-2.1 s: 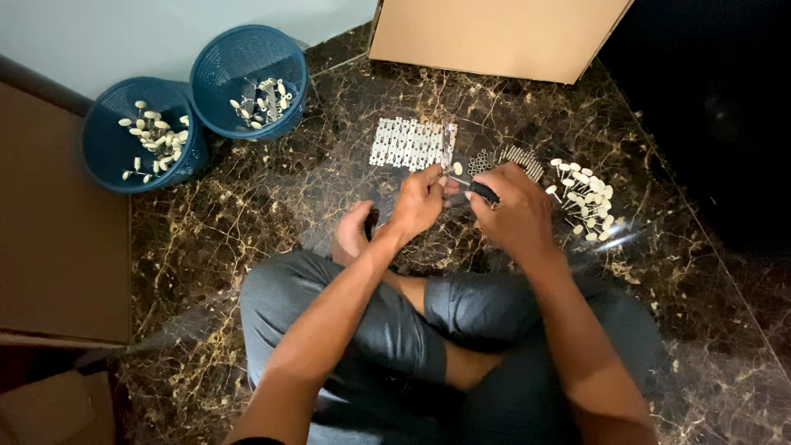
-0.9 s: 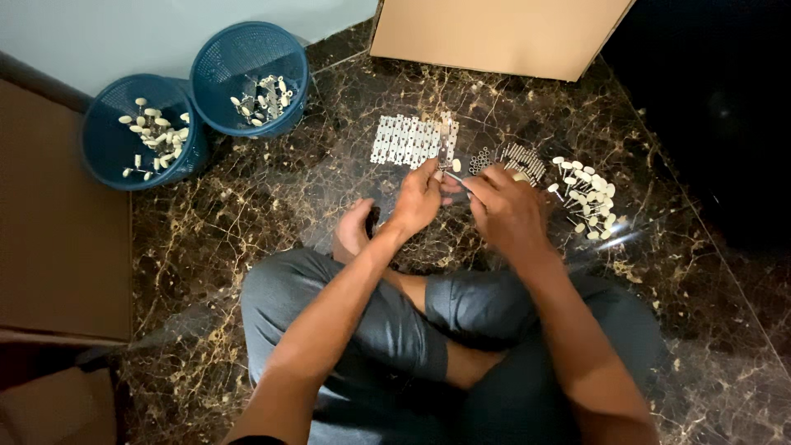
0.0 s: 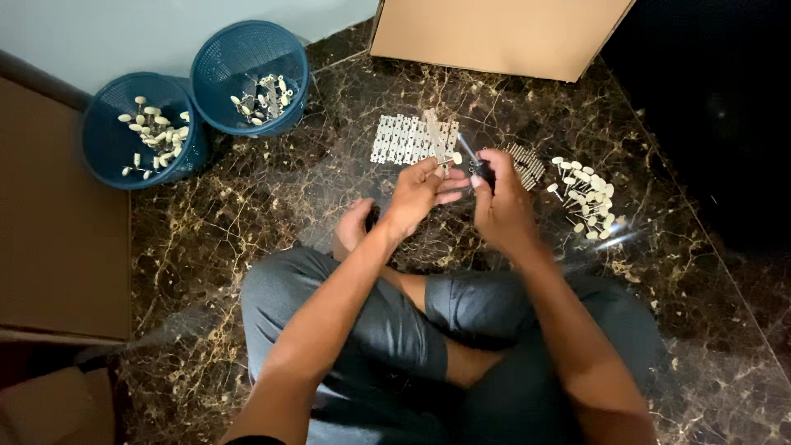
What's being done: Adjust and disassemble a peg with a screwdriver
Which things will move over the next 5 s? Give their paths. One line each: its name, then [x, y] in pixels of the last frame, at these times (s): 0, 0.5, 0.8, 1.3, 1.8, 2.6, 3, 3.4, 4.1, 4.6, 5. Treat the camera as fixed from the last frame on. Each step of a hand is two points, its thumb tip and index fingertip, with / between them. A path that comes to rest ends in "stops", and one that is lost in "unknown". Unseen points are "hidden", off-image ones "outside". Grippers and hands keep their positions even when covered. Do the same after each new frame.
black-handled screwdriver: [475, 161] [466, 184] [465, 182] [452, 195] [501, 170] [460, 195] [462, 192] [462, 191] [487, 160] [472, 175] [477, 171]
metal tuner base plate: [436, 141] [447, 143] [451, 149] [444, 152] [407, 136] [404, 134] [406, 135] [410, 136] [427, 143] [437, 147] [443, 149]
cream-headed tuning peg: [455, 158] [468, 162] [472, 164] [464, 170] [429, 148] [427, 148] [430, 150] [434, 152] [444, 161] hidden hidden
left hand: [443, 169]/[453, 176] [455, 173]/[467, 169] [454, 182]/[468, 173] [450, 169]/[457, 177] [416, 152]/[430, 153] [414, 152]/[428, 150] [416, 156]/[429, 154] [419, 158]/[435, 156] [431, 161]/[444, 162] [439, 162]/[452, 164] [443, 164]/[456, 165]
right hand: [476, 176]/[479, 155] [463, 183]/[466, 175] [466, 181]/[467, 174] [456, 190]/[457, 183] [493, 174]/[493, 168] [461, 198]/[466, 192] [464, 200]/[467, 190] [465, 196]/[466, 188] [467, 158]/[467, 140] [451, 172]/[451, 164] [455, 168]/[455, 160]

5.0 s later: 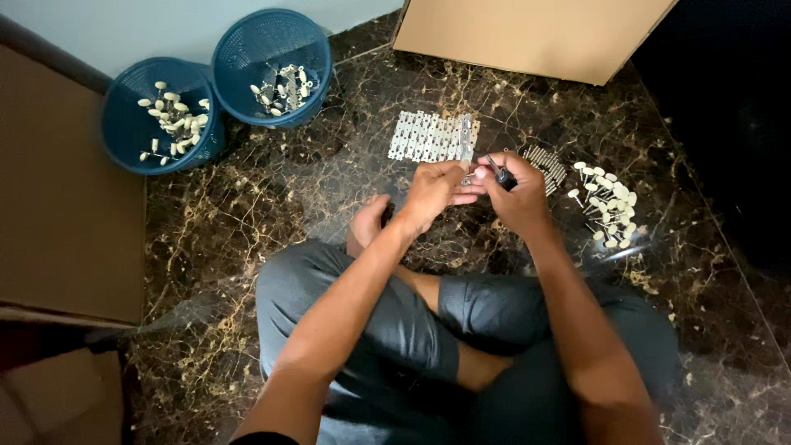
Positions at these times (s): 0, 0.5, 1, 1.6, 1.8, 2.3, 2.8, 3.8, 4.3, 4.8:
black-handled screwdriver: [501, 173] [505, 170] [634, 154] [655, 188] [654, 186] [648, 186] [604, 162] [539, 183] [640, 148] [575, 164]
metal tuner base plate: [466, 148] [465, 145] [463, 146] [461, 145] [463, 146] [460, 146] [469, 147] [476, 152] [454, 139] [451, 141]
cream-headed tuning peg: hidden hidden [586, 165] [633, 199] [632, 198] [629, 199] hidden hidden hidden hidden
small metal tuner post: hidden hidden hidden hidden hidden hidden [481, 183] [489, 185] [590, 143] hidden
left hand: [466, 164]/[478, 166] [468, 164]/[478, 166] [468, 161]/[479, 168] [465, 163]/[477, 168] [466, 162]/[478, 168] [463, 159]/[476, 169] [465, 168]/[471, 183] [471, 168]/[486, 181] [446, 154]/[461, 165] [441, 155]/[456, 168]
right hand: [478, 169]/[478, 161] [476, 182]/[481, 166] [583, 171]/[597, 156] [637, 206]/[636, 197] [635, 204]/[634, 194] [634, 202]/[633, 196] [563, 164]/[559, 158] [496, 190]/[500, 179] [594, 147]/[601, 138] [572, 176]/[565, 179]

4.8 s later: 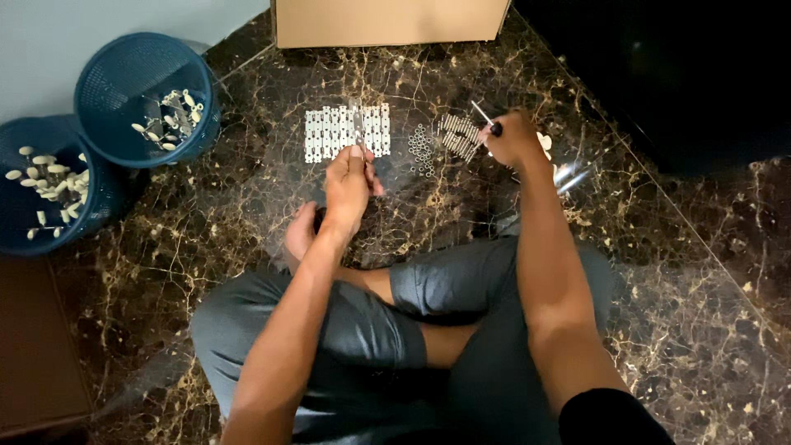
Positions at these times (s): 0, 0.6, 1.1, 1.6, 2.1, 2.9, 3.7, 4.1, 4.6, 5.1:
black-handled screwdriver: [489, 122] [480, 126] [479, 126] [494, 134] [481, 138] [485, 132] [391, 160] [361, 157] [321, 157] [288, 158]
metal tuner base plate: [358, 132] [360, 133] [360, 134] [359, 133] [364, 134] [356, 139] [364, 143] [340, 126] [309, 141] [284, 153]
left hand: [353, 149]/[372, 158] [355, 150]/[373, 159] [355, 151]/[374, 160] [355, 150]/[373, 159] [360, 153]/[379, 161] [357, 158]/[371, 160] [366, 157]/[372, 151] [343, 153]/[359, 147] [220, 147]/[203, 129] [110, 179]/[109, 159]
right hand: [489, 135]/[485, 139] [479, 139]/[476, 140] [475, 142]/[477, 142] [488, 154]/[493, 152] [478, 152]/[482, 148] [484, 146]/[486, 144] [378, 169]/[376, 171] [350, 158]/[353, 156] [304, 159]/[312, 160] [293, 171]/[303, 170]

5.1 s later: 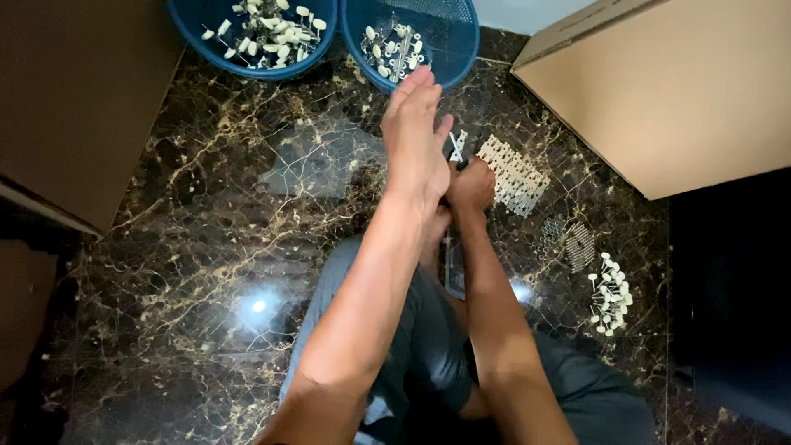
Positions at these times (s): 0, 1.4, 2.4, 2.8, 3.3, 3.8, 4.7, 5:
black-handled screwdriver: [457, 153] [497, 206] [488, 262] hidden hidden hidden hidden hidden
blue basket with washers and tuner parts: [410, 35] [410, 35] [410, 35] [410, 35] [411, 29] [395, 83] [357, 133] [360, 130]
left hand: [437, 94]/[426, 68] [484, 109]/[493, 96] [524, 151]/[536, 138] [518, 138]/[528, 129] [522, 135]/[531, 126] [529, 139]/[537, 132] [534, 140]/[543, 130] [535, 126]/[545, 116]
right hand: [455, 167]/[457, 171] [495, 209]/[497, 208] [480, 258]/[483, 263] [445, 174]/[458, 147] [410, 111]/[411, 92] [395, 163]/[396, 153] [369, 201]/[364, 198] [371, 150]/[361, 146]

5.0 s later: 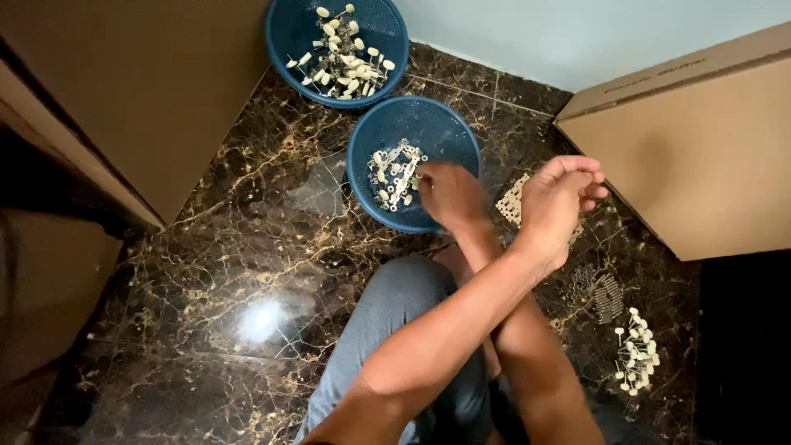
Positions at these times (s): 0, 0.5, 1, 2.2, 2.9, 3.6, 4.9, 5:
three-peg guitar tuner assembly: [403, 178] [401, 181] [433, 154] [629, 304] [617, 296] [623, 292] [608, 289] [607, 290]
left hand: [588, 176]/[598, 168] [578, 175]/[588, 166] [605, 176]/[626, 167] [651, 298]/[650, 284] [615, 283]/[614, 260] [589, 280]/[593, 264] [606, 279]/[618, 259] [599, 277]/[611, 258]
right hand: [422, 180]/[413, 175] [407, 176]/[400, 179] [443, 154]/[437, 146] [620, 312]/[621, 311] [603, 315]/[605, 306] [646, 313]/[647, 302] [577, 308]/[576, 303] [579, 309]/[577, 304]

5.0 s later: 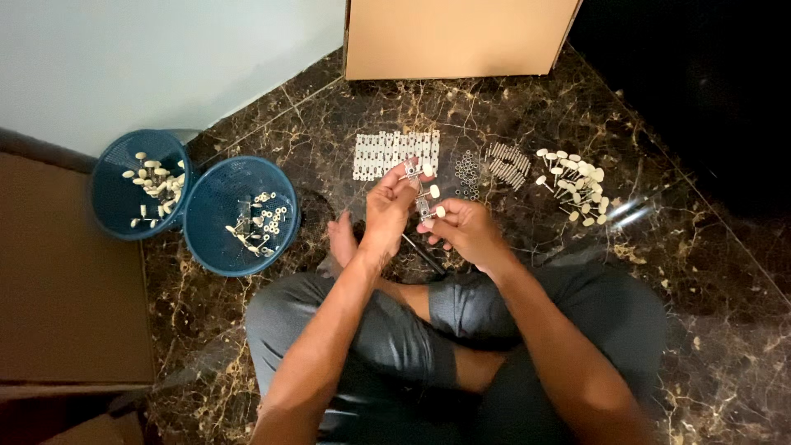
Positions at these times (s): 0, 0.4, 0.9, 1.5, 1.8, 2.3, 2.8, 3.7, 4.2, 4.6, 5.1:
black-handled screwdriver: [424, 255] [424, 255] [424, 255] [424, 255] [424, 255] [424, 255] [424, 255] [417, 247] [422, 244] [438, 237] [442, 236]
three-peg guitar tuner assembly: [421, 193] [426, 191] [425, 192] [424, 193] [423, 192] [423, 191] [423, 191] [388, 185] [391, 186] [392, 185] [393, 191]
left hand: [416, 186]/[414, 163] [427, 191]/[417, 160] [426, 194]/[419, 160] [421, 193]/[418, 161] [420, 190]/[417, 162] [419, 191]/[415, 163] [421, 189]/[418, 161] [381, 178]/[371, 159] [384, 186]/[381, 162] [384, 187]/[382, 163] [386, 192]/[386, 170]
right hand: [425, 223]/[428, 218] [426, 221]/[427, 215] [428, 224]/[426, 219] [426, 223]/[425, 219] [427, 223]/[425, 220] [428, 225]/[426, 220] [427, 224]/[425, 220] [427, 268]/[430, 260] [424, 259]/[431, 250] [438, 251]/[447, 240] [443, 249]/[450, 240]

